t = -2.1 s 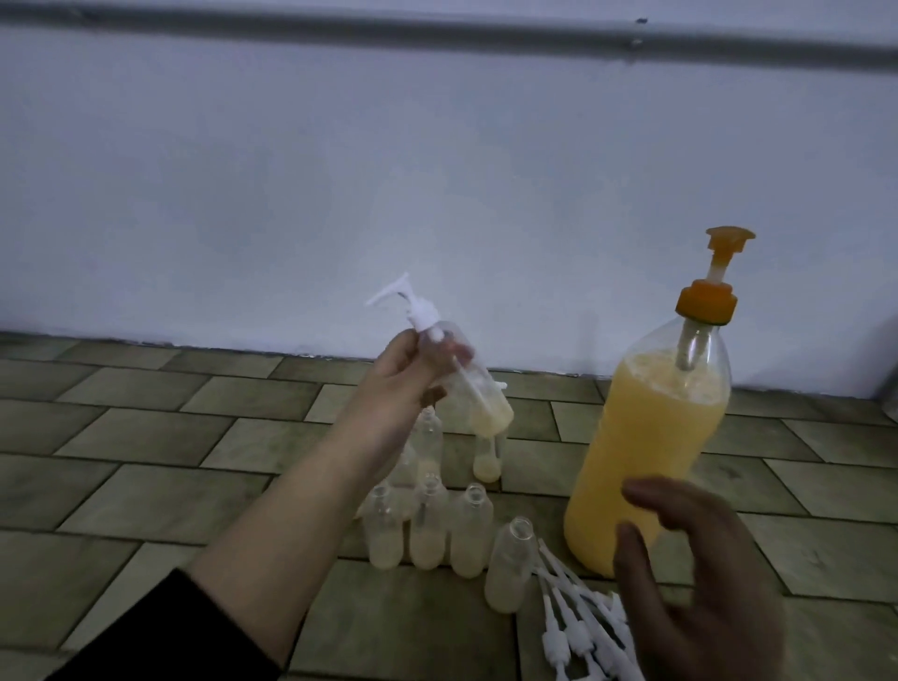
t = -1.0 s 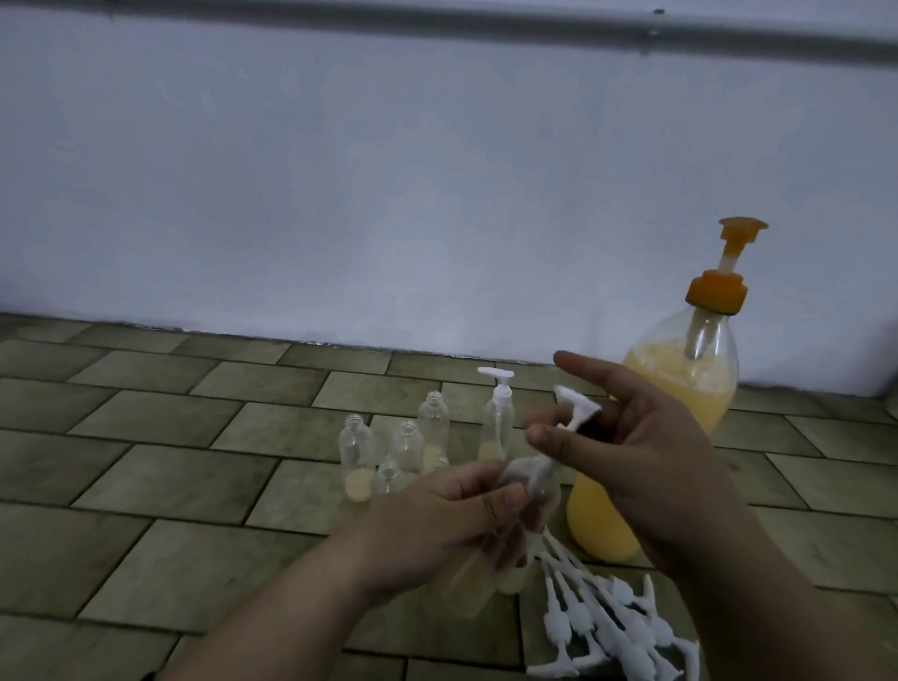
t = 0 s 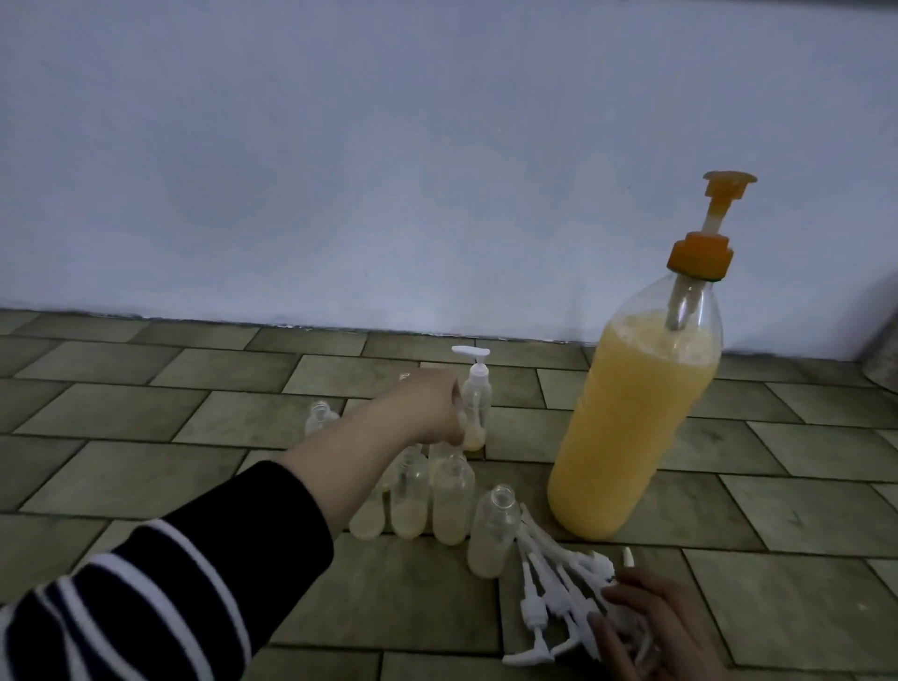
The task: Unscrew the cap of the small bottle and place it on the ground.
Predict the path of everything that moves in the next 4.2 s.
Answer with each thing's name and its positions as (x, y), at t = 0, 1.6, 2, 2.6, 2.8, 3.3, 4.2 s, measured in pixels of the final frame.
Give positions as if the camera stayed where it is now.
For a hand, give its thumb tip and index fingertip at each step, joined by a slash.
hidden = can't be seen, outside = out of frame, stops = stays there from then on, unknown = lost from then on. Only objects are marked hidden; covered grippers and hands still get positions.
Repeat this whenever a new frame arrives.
white pump cap with tube: (638, 639) (579, 631) stops
small clear plastic bottle: (476, 414) (470, 342) (427, 396) (432, 505) (407, 488) (438, 506) hidden
white pump cap with tube: (478, 372) (460, 289) (448, 304) (481, 370) (460, 355) (499, 369) hidden
left hand: (459, 434)/(458, 410) (487, 324)/(469, 318) (427, 355)/(463, 362) (444, 430)/(491, 457) (423, 411)/(475, 430) (454, 430)/(496, 447) unknown

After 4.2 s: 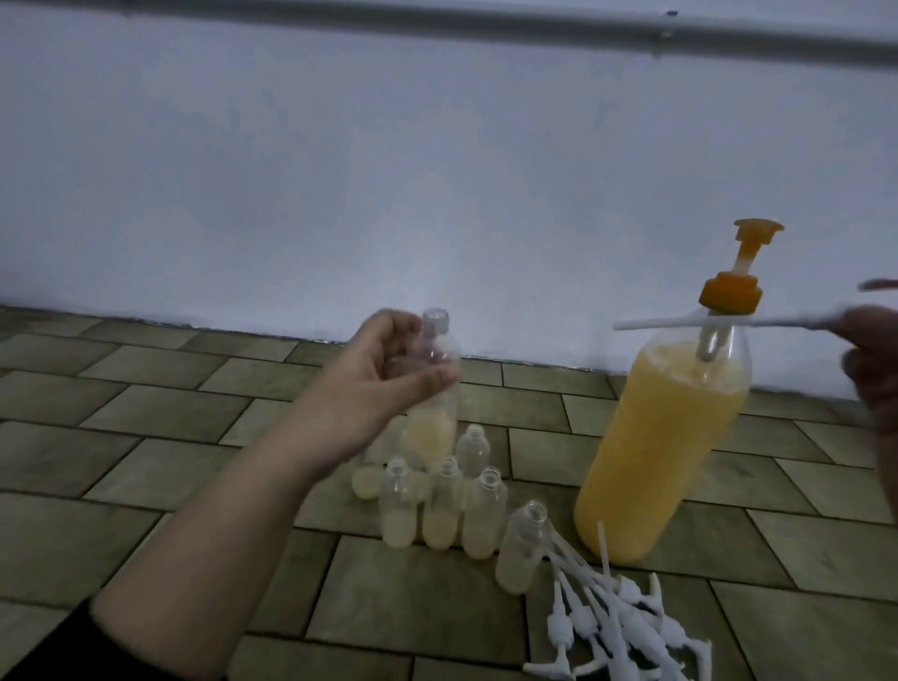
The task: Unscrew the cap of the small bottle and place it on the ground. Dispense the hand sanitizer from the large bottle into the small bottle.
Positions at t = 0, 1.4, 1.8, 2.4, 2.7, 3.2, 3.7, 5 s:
small clear plastic bottle: (522, 548) (522, 548) (522, 548) (522, 548) (522, 548) (522, 548) (530, 545) (622, 282)
orange pump head of the large bottle: (756, 232) (756, 232) (756, 232) (756, 232) (754, 229) (736, 225) stops

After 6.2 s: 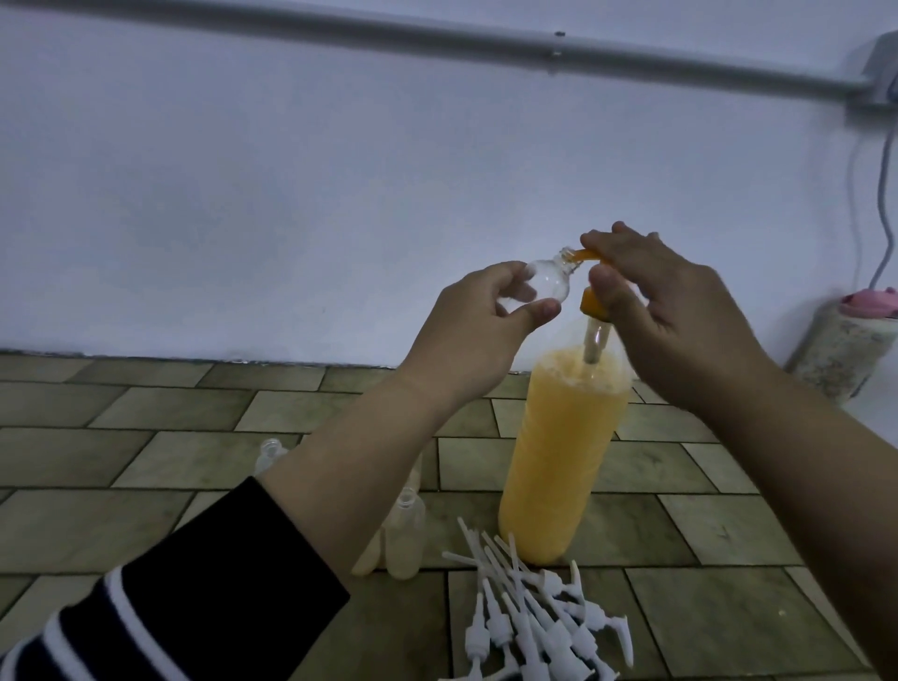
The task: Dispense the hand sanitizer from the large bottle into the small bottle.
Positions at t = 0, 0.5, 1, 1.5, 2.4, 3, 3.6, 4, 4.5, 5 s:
orange pump head of the large bottle: (600, 256) (601, 259) (600, 258) (587, 250) (587, 266) (592, 258) (595, 251) (594, 272) (595, 278) (601, 271)
left hand: (556, 292)/(538, 259) (563, 295)/(541, 262) (559, 293)/(537, 260) (556, 286)/(534, 255) (561, 300)/(539, 265) (564, 289)/(545, 254) (565, 287)/(548, 260) (567, 303)/(549, 281) (563, 311)/(551, 287) (571, 305)/(556, 273)
right hand: (605, 260)/(582, 227) (616, 256)/(586, 237) (625, 245)/(582, 240) (606, 231)/(572, 252) (594, 261)/(584, 246) (597, 259)/(589, 233) (613, 240)/(586, 234) (605, 266)/(588, 249) (608, 273)/(584, 263) (619, 261)/(590, 263)

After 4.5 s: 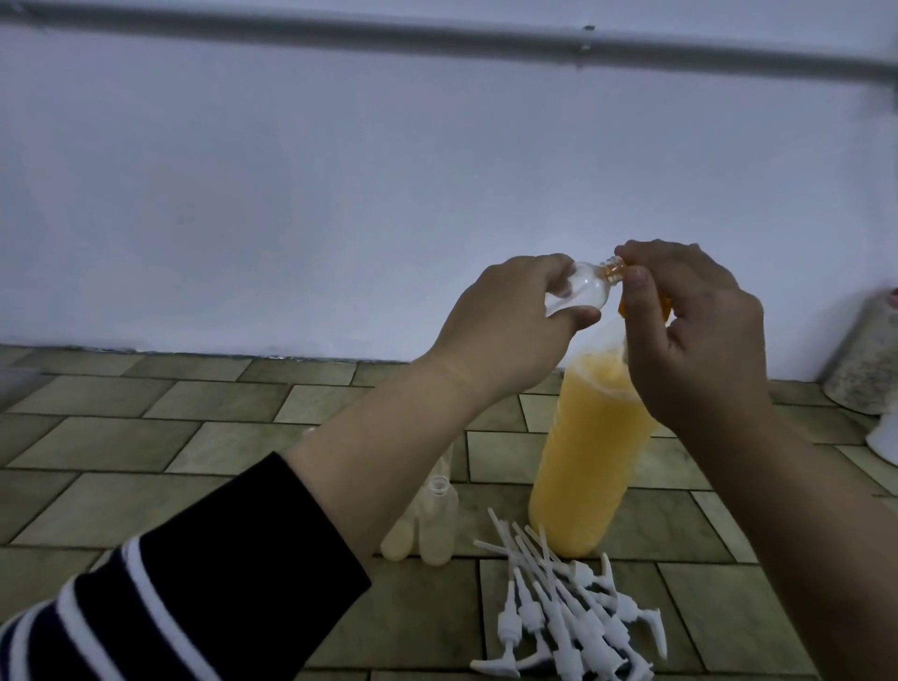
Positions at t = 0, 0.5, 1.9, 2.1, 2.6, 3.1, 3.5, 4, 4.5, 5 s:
small clear plastic bottle: (572, 295) (580, 288) (503, 348) (453, 441) (435, 571) stops
small clear plastic bottle: (436, 521) (436, 521) (436, 521) (436, 521) (436, 521) (436, 521) (448, 516) (461, 511) (488, 328) (568, 284)
orange pump head of the large bottle: (630, 268) (636, 261) (638, 234) stops
left hand: (597, 301)/(584, 279) (605, 295)/(590, 265) (532, 333)/(513, 299) (485, 430)/(466, 380) (468, 574)/(455, 528) (411, 579)/(432, 516) (476, 501)/(449, 444) (459, 473)/(470, 451) (495, 274)/(504, 287) (588, 292)/(573, 237)
right hand: (643, 263)/(618, 255) (655, 251)/(624, 255) (672, 221)/(629, 228) (672, 217)/(627, 227) (673, 216)/(627, 223) (674, 213)/(625, 220) (677, 214)/(626, 224) (673, 212)/(626, 234) (679, 213)/(629, 232) (683, 210)/(628, 214)

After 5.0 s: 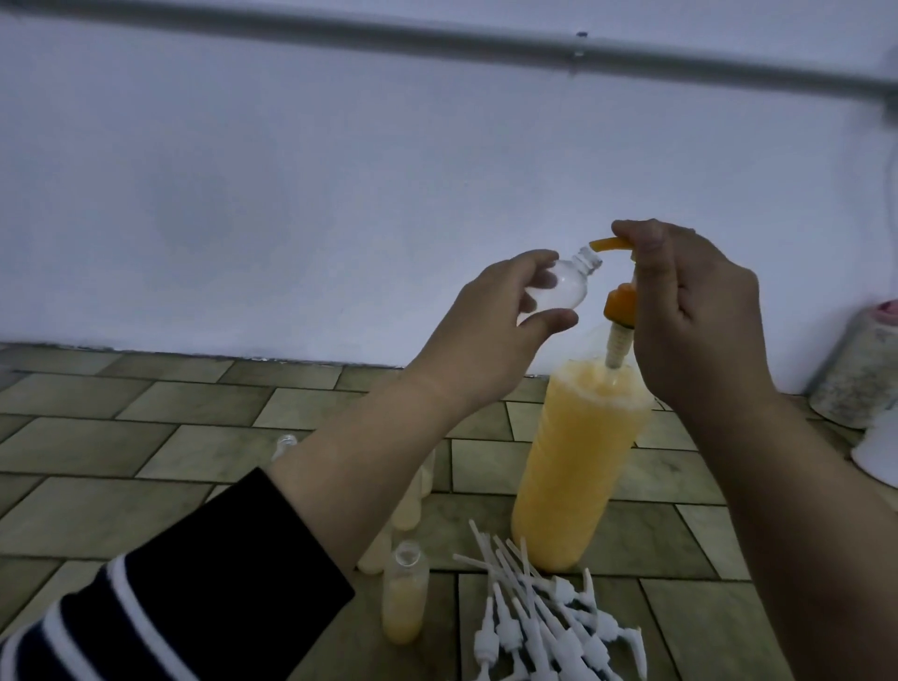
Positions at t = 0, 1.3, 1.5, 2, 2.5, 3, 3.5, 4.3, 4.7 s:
small clear plastic bottle: (550, 295) (555, 279) (559, 283) (565, 282) (564, 280) (568, 279) (568, 278) (565, 301) (569, 288)
orange pump head of the large bottle: (624, 243) (613, 252) (615, 255) (621, 254) (621, 250) (626, 250) (626, 248) (620, 270) (625, 257)
left hand: (571, 303)/(558, 246) (578, 288)/(567, 237) (581, 292)/(570, 238) (589, 290)/(579, 236) (587, 290)/(576, 241) (592, 285)/(581, 234) (592, 287)/(580, 237) (590, 309)/(578, 252) (593, 296)/(584, 241)
right hand: (668, 222)/(614, 224) (639, 233)/(597, 245) (634, 247)/(606, 247) (646, 246)/(614, 244) (645, 238)/(608, 239) (656, 239)/(614, 239) (665, 240)/(618, 235) (648, 273)/(612, 255) (650, 261)/(616, 255)

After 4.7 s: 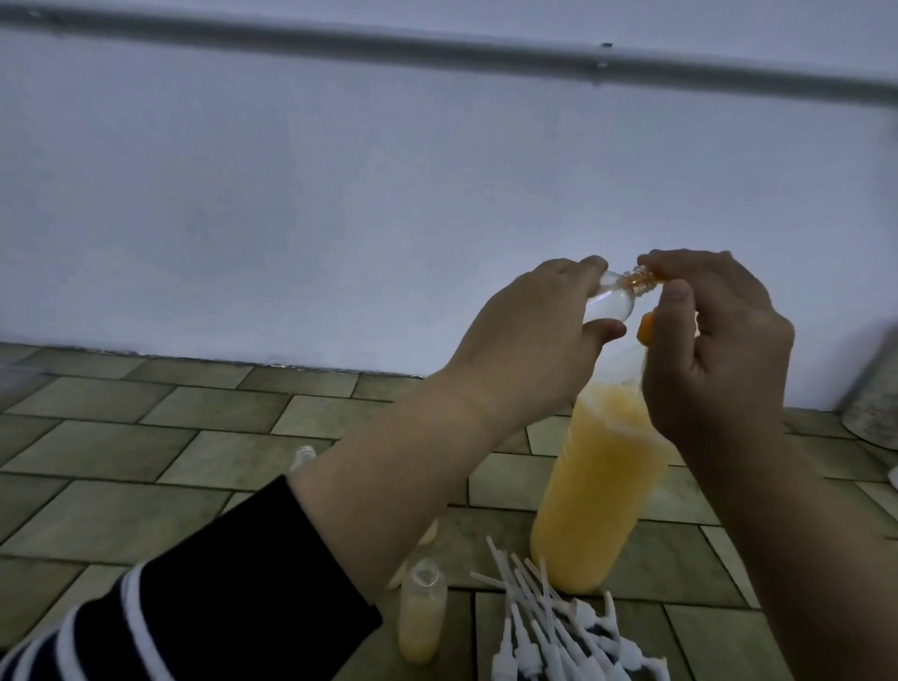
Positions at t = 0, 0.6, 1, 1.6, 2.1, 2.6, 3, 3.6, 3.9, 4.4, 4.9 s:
small clear plastic bottle: (598, 307) (596, 320) (597, 300) (473, 377) (351, 587) (353, 624) stops
small clear plastic bottle: hidden hidden hidden (337, 550) (337, 550) (337, 550) (337, 550) (342, 537) (334, 534) (413, 324) (574, 297)
orange pump head of the large bottle: (657, 275) (651, 293) (661, 269) stops
left hand: (622, 315)/(613, 258) (621, 327)/(611, 268) (621, 304)/(612, 247) (511, 363)/(489, 307) (389, 591)/(380, 526) (382, 635)/(387, 578) (309, 605)/(312, 555) (353, 562)/(343, 516) (350, 547)/(340, 526) (447, 340)/(423, 289) (593, 313)/(574, 253)
right hand: (685, 282)/(646, 273) (678, 297)/(646, 278) (702, 263)/(655, 253) (695, 251)/(641, 255) (693, 254)/(639, 254) (696, 253)/(643, 253) (696, 253)/(642, 249) (696, 253)/(642, 249) (697, 251)/(644, 245) stops

